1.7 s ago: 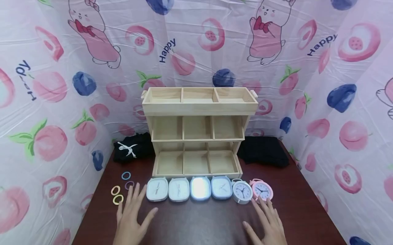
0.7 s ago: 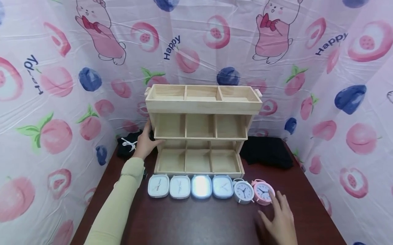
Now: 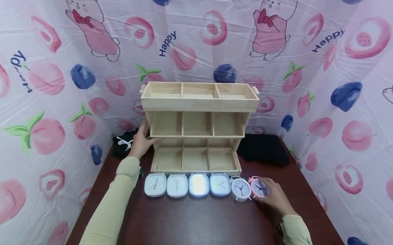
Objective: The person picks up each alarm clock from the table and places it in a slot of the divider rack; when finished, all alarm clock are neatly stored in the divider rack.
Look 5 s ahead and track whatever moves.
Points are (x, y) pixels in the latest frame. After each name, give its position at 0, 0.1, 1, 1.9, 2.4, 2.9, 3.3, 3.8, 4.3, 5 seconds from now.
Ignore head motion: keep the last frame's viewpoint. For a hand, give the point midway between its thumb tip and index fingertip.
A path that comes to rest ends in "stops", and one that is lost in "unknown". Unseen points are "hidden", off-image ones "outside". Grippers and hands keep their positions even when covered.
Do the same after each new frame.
pink round alarm clock: (260, 189) (260, 188) (246, 166) (220, 156) (221, 159) (221, 161) stops
white round alarm clock: (241, 189) (241, 189) (241, 189) (241, 189) (241, 189) (241, 189) (241, 189) (238, 191) (240, 195) (244, 206)
right hand: (259, 189) (259, 189) (247, 166) (221, 158) (222, 161) (222, 165) (234, 172) (240, 190) (242, 194) (247, 205)

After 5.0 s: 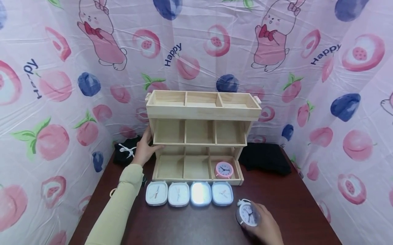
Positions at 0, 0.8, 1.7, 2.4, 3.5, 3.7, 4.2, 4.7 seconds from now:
white round alarm clock: (247, 214) (238, 191) (199, 167) stops
blue square alarm clock: (222, 193) (222, 193) (222, 193) (222, 193) (221, 194) (221, 195) (224, 203) (226, 209)
right hand: (250, 214) (241, 191) (200, 170) (203, 172) (223, 198) (225, 199) (226, 205) (228, 210)

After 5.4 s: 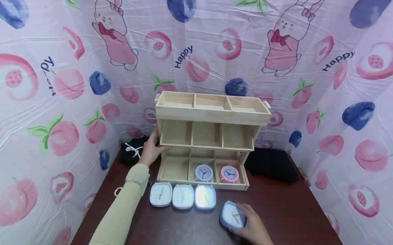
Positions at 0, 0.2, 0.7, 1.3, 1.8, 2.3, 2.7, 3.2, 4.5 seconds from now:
blue square alarm clock: (233, 216) (232, 211) (209, 185) (180, 168) (174, 170) (176, 172) stops
blue square alarm clock: (205, 197) (205, 197) (205, 197) (205, 197) (205, 197) (205, 197) (205, 197) (206, 202) (230, 199)
right hand: (235, 216) (235, 211) (213, 186) (182, 168) (178, 172) (183, 176) (197, 187) (209, 200) (233, 199)

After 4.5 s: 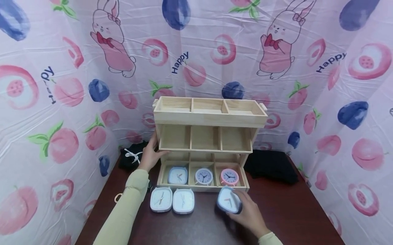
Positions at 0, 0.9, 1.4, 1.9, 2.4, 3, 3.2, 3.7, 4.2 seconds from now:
blue square alarm clock: (229, 201) (237, 138) stops
white square alarm clock: (183, 201) (183, 201) (183, 201) (183, 201) (183, 201) (182, 201) (183, 200) (192, 207) (207, 207)
right hand: (233, 201) (240, 144) (236, 143) (238, 145) (206, 179) (184, 201) (184, 202) (195, 208) (210, 208)

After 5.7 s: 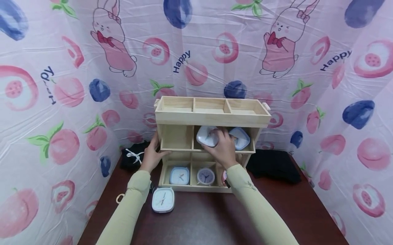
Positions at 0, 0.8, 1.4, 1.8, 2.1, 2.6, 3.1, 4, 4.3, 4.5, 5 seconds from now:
white square alarm clock: (163, 199) (163, 199) (163, 199) (163, 199) (162, 200) (167, 204) (178, 209) (200, 201) (203, 185) (201, 174) (182, 142)
right hand: (210, 140) (208, 144) (181, 181) (166, 199) (164, 204) (171, 207) (182, 213) (206, 201) (207, 186) (205, 174) (187, 147)

